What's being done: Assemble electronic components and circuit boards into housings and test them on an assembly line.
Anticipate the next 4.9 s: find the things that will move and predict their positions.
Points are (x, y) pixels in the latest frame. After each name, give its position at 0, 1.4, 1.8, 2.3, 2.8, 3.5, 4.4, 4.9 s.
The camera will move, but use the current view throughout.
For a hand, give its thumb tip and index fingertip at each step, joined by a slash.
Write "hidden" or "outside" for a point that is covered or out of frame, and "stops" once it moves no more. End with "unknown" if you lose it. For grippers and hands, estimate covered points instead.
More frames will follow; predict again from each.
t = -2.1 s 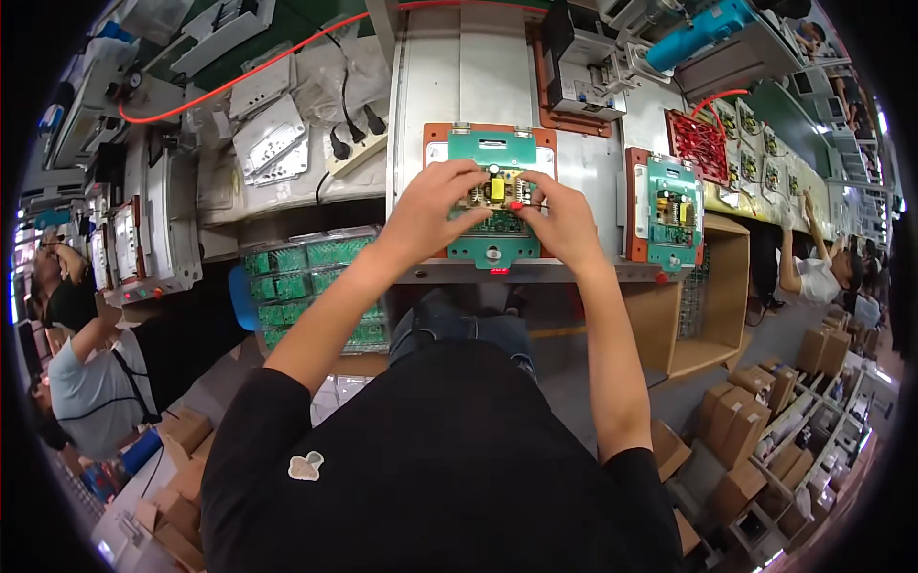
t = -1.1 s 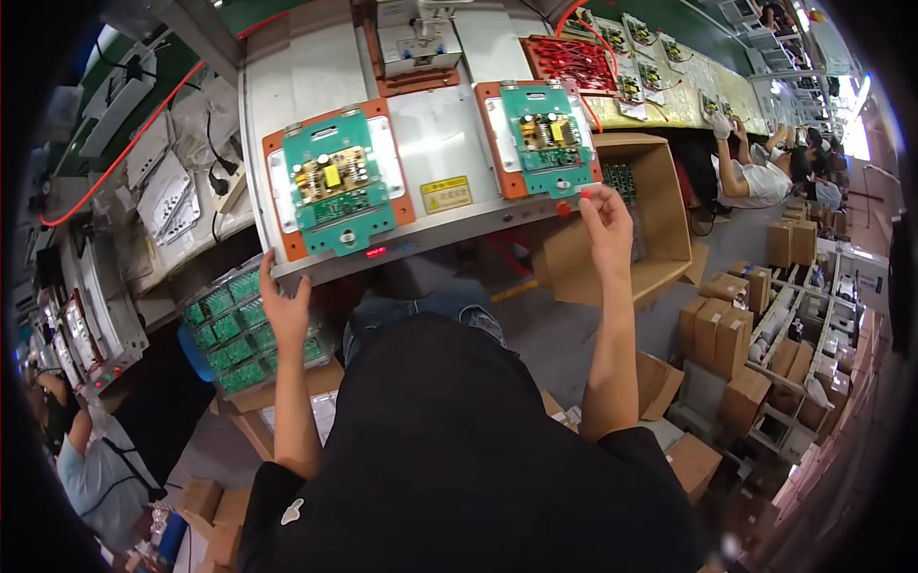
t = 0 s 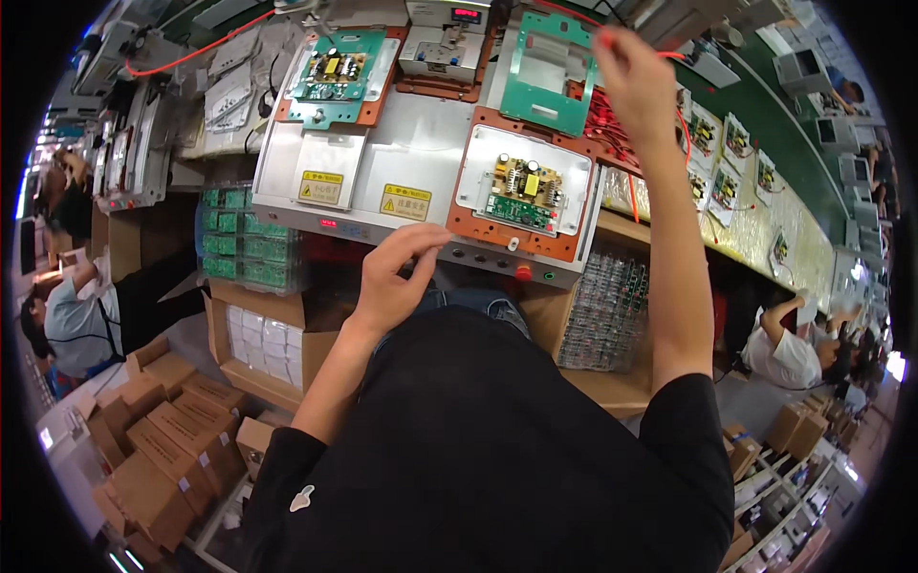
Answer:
white housing with assembled circuit boards: (525, 183) (438, 210) (481, 217) (572, 250) hidden hidden hidden hidden
green hinged fixture lid: (551, 72) (654, 112) stops
red and black connector wire: hidden (554, 241) (548, 224) (625, 286) hidden hidden hidden hidden
white plastic housing: (229, 100) (229, 100) (229, 100) hidden hidden (275, 81) (457, 203) (538, 197)
left hand: (426, 247)/(437, 232) (456, 261)/(436, 211) (493, 270)/(495, 231) (550, 264)/(550, 236) (560, 335)/(571, 313) (296, 110)/(285, 85) (436, 262)/(489, 244) (487, 231)/(527, 205)
right hand: (593, 57)/(597, 46) (548, 233)/(551, 219) (557, 232)/(555, 215) (606, 292)/(608, 268) (738, 290)/(736, 273) (697, 337)/(693, 333) (613, 393)/(615, 386) (621, 358)/(622, 352)

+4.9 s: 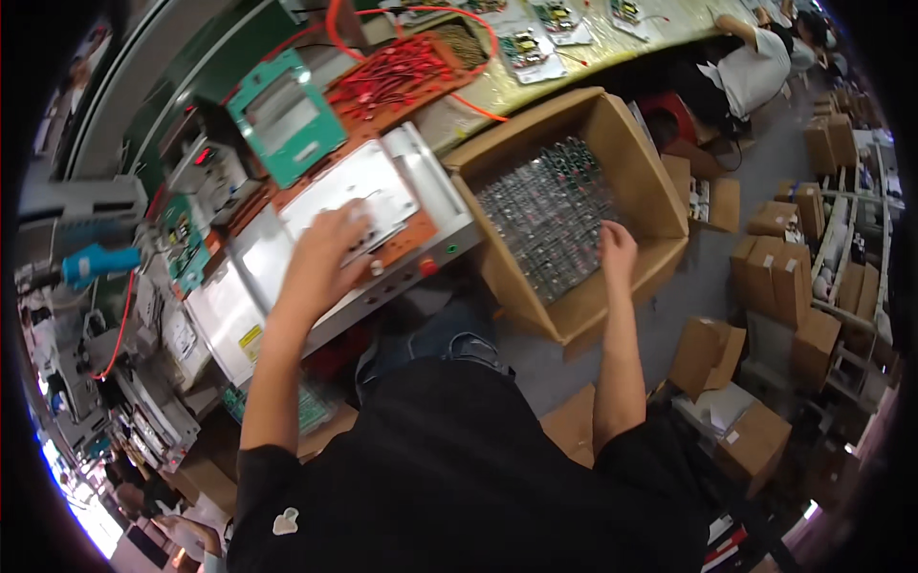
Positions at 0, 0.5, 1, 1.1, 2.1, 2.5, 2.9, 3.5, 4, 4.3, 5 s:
green hinged fixture lid: (287, 117) (287, 117) (287, 117) (287, 117) (287, 117) (287, 117) (327, 70) (321, 204) (334, 211) stops
white plastic housing: (349, 205) (349, 202) (349, 194) (348, 195) (323, 201) stops
narrow green circuit board: hidden hidden (538, 85) (514, 88) (357, 207) (365, 209) (343, 235) stops
left hand: (359, 253)/(364, 210) (364, 262)/(363, 229) (402, 214)/(397, 187) (421, 203)/(424, 175) (392, 197)/(390, 181) (402, 207)/(398, 190) (441, 213)/(423, 201) (436, 246)/(423, 243) (403, 254)/(399, 240) (406, 301)/(402, 285) (408, 353)/(404, 339)
right hand: (605, 228)/(603, 222) (576, 169)/(581, 172) (590, 100)/(579, 101) (577, 94)/(566, 101) (426, 166)/(426, 155) (428, 158)/(423, 143) (327, 11)/outside (453, 203)/(435, 201) (477, 141)/(461, 136) (485, 43)/(477, 27) (455, 56)/(455, 50)

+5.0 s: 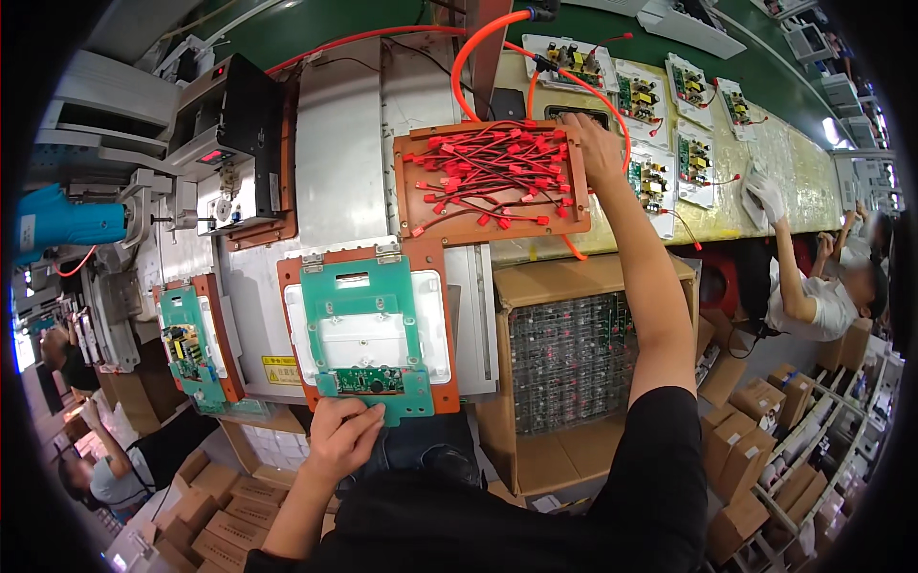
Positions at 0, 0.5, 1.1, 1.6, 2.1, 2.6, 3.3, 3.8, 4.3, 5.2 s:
handful of brass screws: hidden (604, 122) (562, 242) (481, 229) (416, 212) (341, 204) hidden hidden hidden hidden
left hand: (375, 419)/(378, 412) (377, 419)/(378, 404) (476, 207)/(539, 211) (425, 178)/(474, 165) (390, 162)/(419, 144) (299, 173)/(299, 198) (290, 15)/(315, 23) outside outside (124, 310)/(141, 294)
right hand: (564, 133)/(567, 126) (595, 102)/(592, 109) (593, 184)/(570, 215) (520, 142)/(495, 188) (478, 113)/(472, 148) (402, 134)/(405, 159) outside (484, 8)/outside (507, 9)/outside (591, 131)/(595, 119)

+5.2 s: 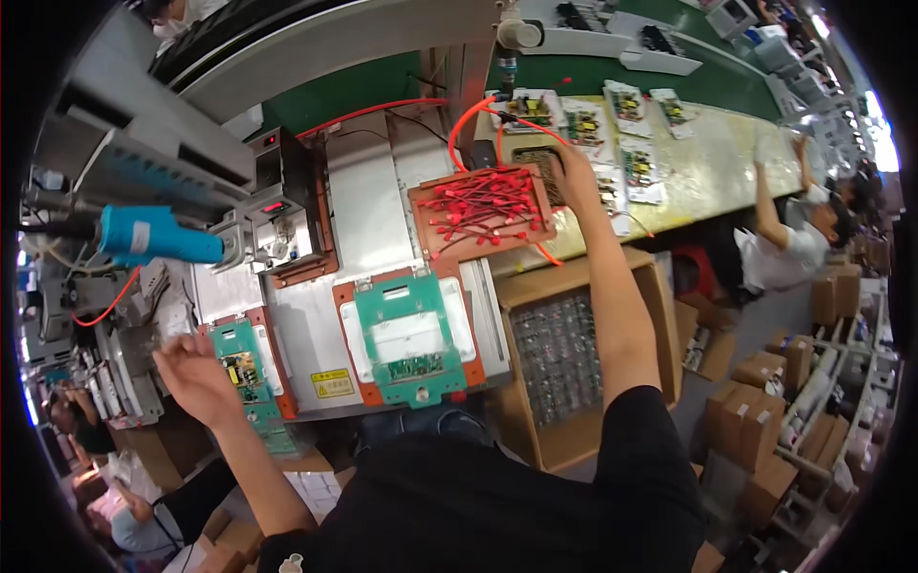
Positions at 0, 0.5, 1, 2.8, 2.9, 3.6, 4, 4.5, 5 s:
handful of brass screws: hidden hidden hidden (480, 189) (477, 189) (382, 245) (254, 210) hidden hidden
left hand: (158, 353)/(175, 338) (226, 364)/(270, 355) (226, 385)/(266, 381) (414, 158)/(461, 129) (410, 159)/(456, 130) (358, 214)/(366, 231) (238, 192)/(243, 206) (312, 65)/(341, 69) (327, 43)/(359, 47)
right hand: (555, 157)/(558, 145) (548, 170)/(542, 152) (530, 172)/(527, 167) (505, 113)/(491, 151) (498, 110)/(487, 149) (422, 126)/(435, 156) (414, 75)/(414, 87) (429, 37)/(425, 36) (426, 57)/(425, 54)

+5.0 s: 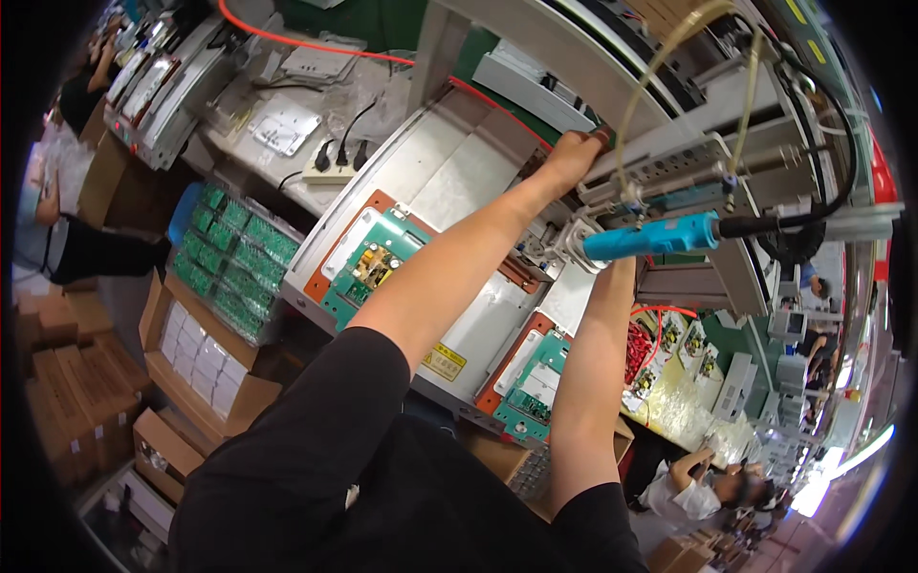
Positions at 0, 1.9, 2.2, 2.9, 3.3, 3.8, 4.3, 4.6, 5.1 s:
left hand: (601, 127)/(606, 149) (436, 93)/(435, 84) (519, 95)/(523, 113) (423, 155)/(454, 154) (412, 167)/(470, 173) (344, 367)/(348, 342) (273, 285)/(274, 284) (251, 284)/(232, 273) (223, 274)/(229, 279)
right hand: (605, 183)/(606, 180) (540, 123)/(515, 111) (613, 190)/(601, 174) (569, 406)/(565, 395) (560, 397)/(554, 384) (553, 386)/(549, 378) (510, 371)/(501, 364) (476, 397)/(466, 396) (428, 377)/(417, 376)

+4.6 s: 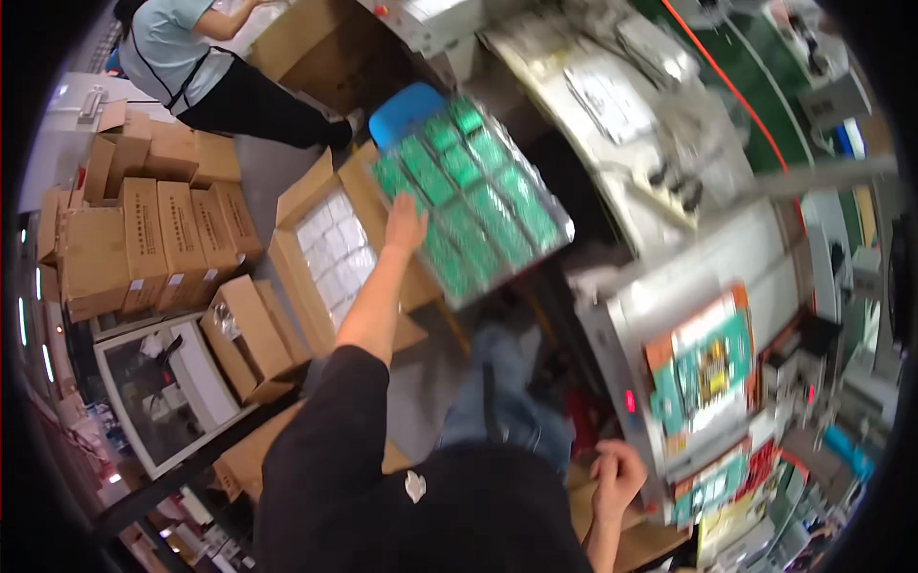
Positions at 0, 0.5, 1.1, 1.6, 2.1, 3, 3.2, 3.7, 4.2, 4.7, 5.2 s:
yellow power supply board: (716, 368) (716, 368) (716, 368) (716, 368) (716, 368) (716, 368) (716, 368) (716, 368) (716, 368) (688, 378) (593, 444)
white housing with small green board: (713, 371) (713, 371) (713, 371) (713, 371) (713, 371) (713, 371) (713, 371) (713, 371) (713, 371) (696, 375) (602, 439)
green hinged fixture lid: (707, 372) (707, 372) (707, 372) (707, 372) (707, 372) (707, 372) (707, 372) (659, 325) (753, 361) (772, 335) (772, 335)
yellow power supply board: (403, 193) (403, 194) (688, 560) outside (693, 489) (748, 458) stops
left hand: (426, 215)/(411, 194) (405, 192)/(407, 199) (615, 392)/(597, 417) (648, 459)/(601, 471) (632, 415)/(654, 405) (582, 399)/(599, 386) (590, 396)/(600, 390) (587, 302)/(598, 288) (744, 320)/(758, 320) (495, 363)/(517, 333) (527, 395)/(549, 344)
right hand: (608, 449)/(601, 444) (591, 417)/(584, 411) (598, 464)/(633, 438) (598, 501)/(620, 486) (637, 425)/(660, 419) (634, 475)/(647, 468) (643, 477)/(655, 470) (641, 467)/(648, 461) (632, 413)/(640, 401) (657, 323)/(667, 319) (695, 423)/(702, 418)

